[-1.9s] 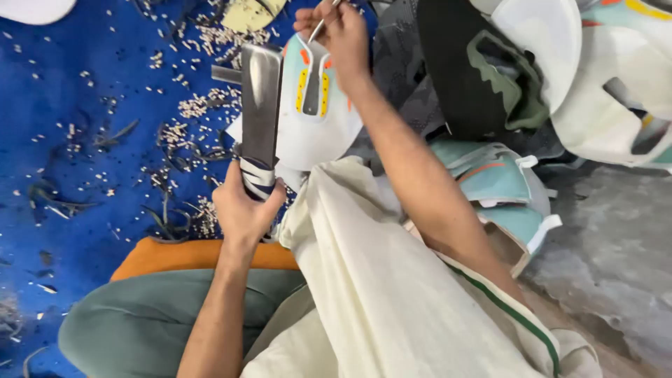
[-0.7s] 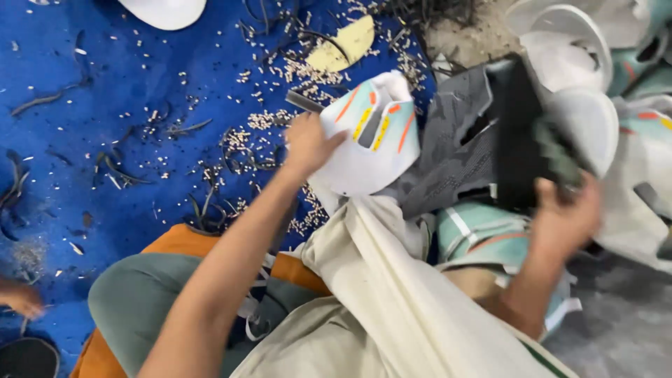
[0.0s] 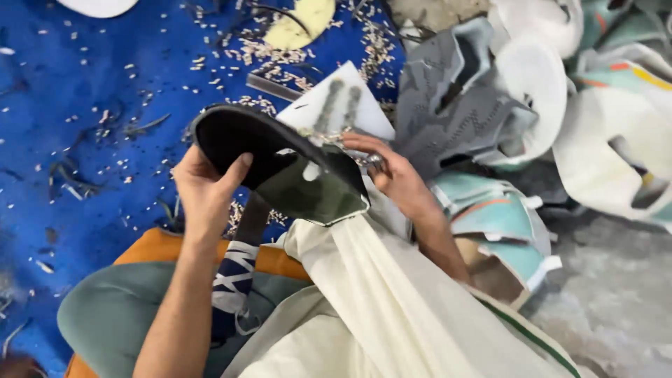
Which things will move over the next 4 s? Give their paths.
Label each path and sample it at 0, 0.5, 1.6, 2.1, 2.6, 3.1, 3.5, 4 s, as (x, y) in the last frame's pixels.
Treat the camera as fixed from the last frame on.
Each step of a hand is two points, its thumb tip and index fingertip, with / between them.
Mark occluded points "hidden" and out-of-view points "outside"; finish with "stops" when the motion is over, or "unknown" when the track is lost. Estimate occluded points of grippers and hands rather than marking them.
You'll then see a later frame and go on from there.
flat metal bar with wrapped handle: (239, 257) (239, 257) (250, 256) (209, 286) (165, 259) (276, 176) (295, 169) (296, 168)
metal hole punch: (372, 161) (390, 62) (349, 127) (336, 139) (350, 108) (363, 91) (372, 92) (368, 87)
black and olive shoe upper: (284, 168) (353, 63) (345, 144) stops
left hand: (251, 159)/(236, 142) (304, 84)/(329, 66) (265, 277)/(243, 236) (297, 245)/(274, 235) (286, 261)/(241, 233) (309, 219)/(281, 190) (308, 211)/(286, 200) (314, 204)/(292, 190)
right hand: (361, 170)/(347, 148) (398, 77)/(377, 34) (341, 124)/(341, 123) (333, 145)/(321, 132) (342, 106)/(339, 112) (357, 82)/(351, 85) (370, 84)/(362, 87) (361, 82)/(356, 87)

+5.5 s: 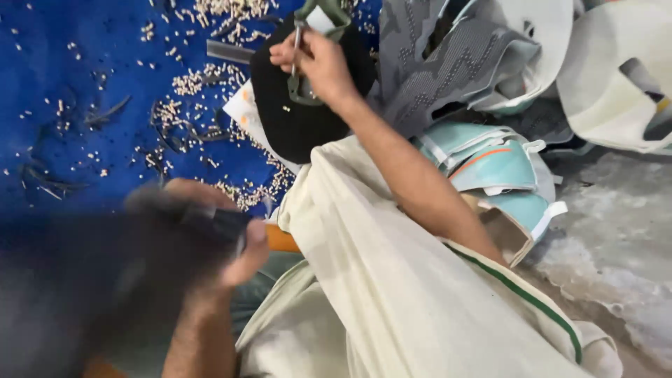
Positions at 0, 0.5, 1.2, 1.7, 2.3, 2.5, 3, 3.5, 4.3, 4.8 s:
flat metal bar with wrapped handle: (126, 262) (114, 270) (263, 114) (262, 102) (257, 233) (257, 233) (257, 233) (257, 233) (257, 233) (244, 220)
metal hole punch: (296, 50) (299, 25) hidden hidden (426, 73) (425, 83) (366, 94) (355, 105) (346, 115) (321, 71)
black and olive shoe upper: (307, 97) (307, 97) (307, 97) (307, 97) (313, 75) outside hidden hidden hidden hidden
grey knit shoe upper: (410, 34) (410, 34) (410, 34) (410, 34) (419, 30) (426, 44) (312, 102) (311, 82) (310, 88) (310, 88)
left hand: (265, 207)/(213, 192) (245, 195)/(190, 169) (273, 154)/(247, 141) (270, 145)/(240, 134) (291, 85)/(253, 52) outside (269, 116)/(273, 89) (262, 143)/(294, 115) (299, 202)/(301, 171) (264, 246)/(254, 220)
right hand: (286, 49)/(287, 50) (287, 22)/(287, 26) (290, 39)/(289, 26) (285, 39)/(286, 26) (407, 77)/(434, 52) (411, 81)/(428, 70) (353, 126)/(326, 89) (367, 111)/(335, 89) (348, 122)/(344, 104) (310, 75)/(309, 70)

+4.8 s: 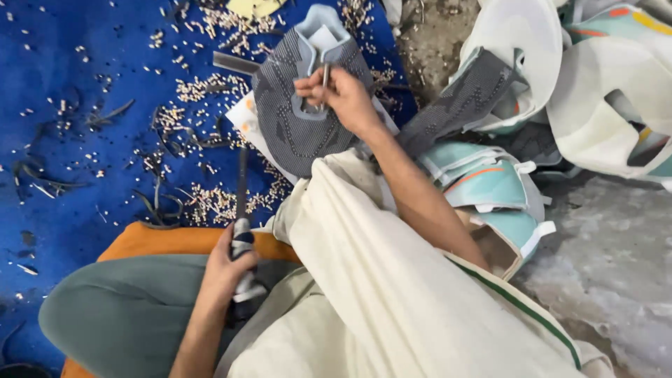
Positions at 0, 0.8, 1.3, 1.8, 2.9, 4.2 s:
flat metal bar with wrapped handle: (242, 226) (278, 166) (296, 157) (296, 149) (283, 150) (249, 182)
metal hole punch: (324, 84) (354, 58) (330, 86) (336, 68) (366, 24) (316, 43)
left hand: (258, 254)/(248, 227) (292, 210)/(265, 190) (297, 203)/(271, 186) (293, 192)/(271, 173) (286, 190)/(260, 173) (273, 200)/(230, 187)
right hand: (314, 87)/(313, 83) (338, 68)/(331, 70) (329, 97)/(317, 86) (324, 74)/(320, 68) (359, 19)/(349, 23) (310, 36)/(301, 41)

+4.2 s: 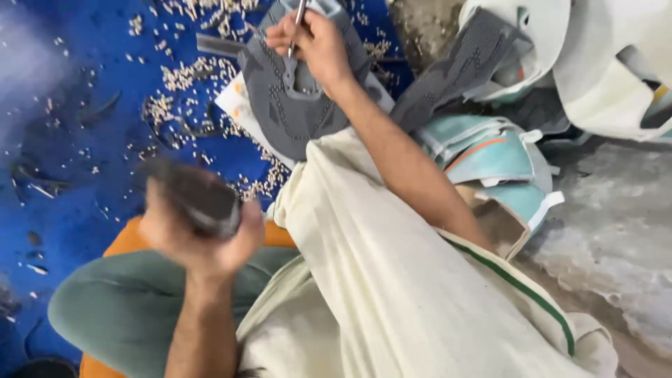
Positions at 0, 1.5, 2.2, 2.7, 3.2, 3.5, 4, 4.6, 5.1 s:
flat metal bar with wrapped handle: (189, 194) (213, 167) (246, 127) (255, 252) (255, 252) (255, 252) (255, 252) (255, 252) (236, 221)
metal hole punch: (297, 25) (310, 17) (416, 65) (485, 98) (408, 107) (382, 102) outside (333, 82) (310, 65)
grey knit shoe upper: (460, 68) (460, 68) (460, 68) (466, 76) (406, 106) (358, 121) outside (303, 78) (305, 78)
left hand: (261, 195)/(217, 185) (248, 197)/(221, 185) (257, 171)/(232, 160) (241, 146)/(204, 112) (284, 118)/(209, 61) (263, 134)/(262, 115) outside (277, 186)/(281, 153) (253, 252)/(211, 212)
right hand: (290, 19)/(282, 25) (295, 11)/(285, 11) (275, 51)/(273, 37) (456, 89)/(462, 82) (390, 111)/(398, 102) (386, 141)/(334, 95) outside (327, 95)/(321, 85) (302, 82)/(303, 78)

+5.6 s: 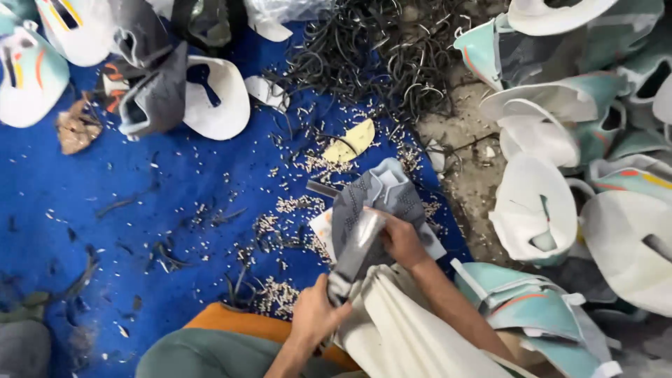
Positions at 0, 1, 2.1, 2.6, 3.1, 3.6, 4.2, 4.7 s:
flat metal bar with wrapped handle: (349, 265) (367, 240) (373, 243) (376, 238) (357, 254) (300, 320) (353, 253) (346, 242)
metal hole punch: (393, 209) (399, 202) (405, 190) (412, 184) (435, 184) (363, 218) hidden hidden
left hand: (349, 299)/(330, 278) (346, 307)/(322, 282) (358, 293)/(336, 265) (360, 287)/(340, 266) (352, 293)/(337, 278) (339, 305)/(316, 289) (344, 286)/(328, 269) (318, 276)/(308, 268)
right hand: (379, 226)/(366, 205) (394, 204)/(391, 205) (404, 185)/(398, 191) (414, 178)/(406, 180) (439, 176)/(424, 182) (361, 222)/(359, 221) (366, 212)/(362, 208) (365, 202)/(364, 196)

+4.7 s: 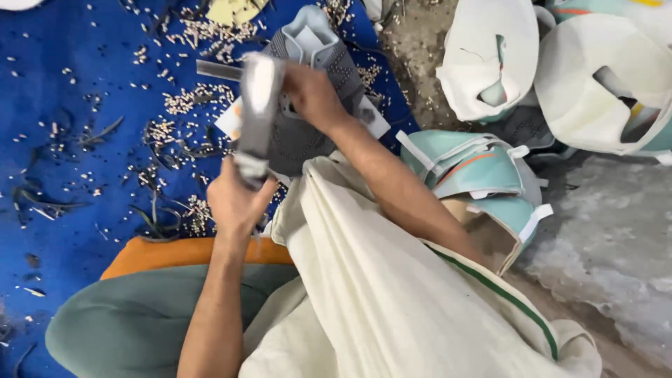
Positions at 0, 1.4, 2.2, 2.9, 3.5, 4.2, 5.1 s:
flat metal bar with wrapped handle: (255, 136) (253, 249) (253, 249) (253, 249) (217, 213) (131, 248) (282, 153)
metal hole punch: hidden (565, 45) hidden hidden (308, 90) (316, 76) (320, 46)
white and teal shoe upper: (490, 58) (508, 61) (302, 4) (297, 106) stops
left hand: (241, 182)/(226, 177) (257, 223)/(233, 195) (239, 12)/outside (285, 209)/(279, 174) (258, 269)/(180, 209) (252, 243)/(193, 214) (294, 191)/(265, 182)
right hand: (273, 74)/(271, 66) (528, 36)/(541, 32) (360, 9)/(354, 2) (329, 125)/(325, 112) (306, 100)/(298, 98) (312, 75)/(309, 79) (307, 81)/(306, 78)

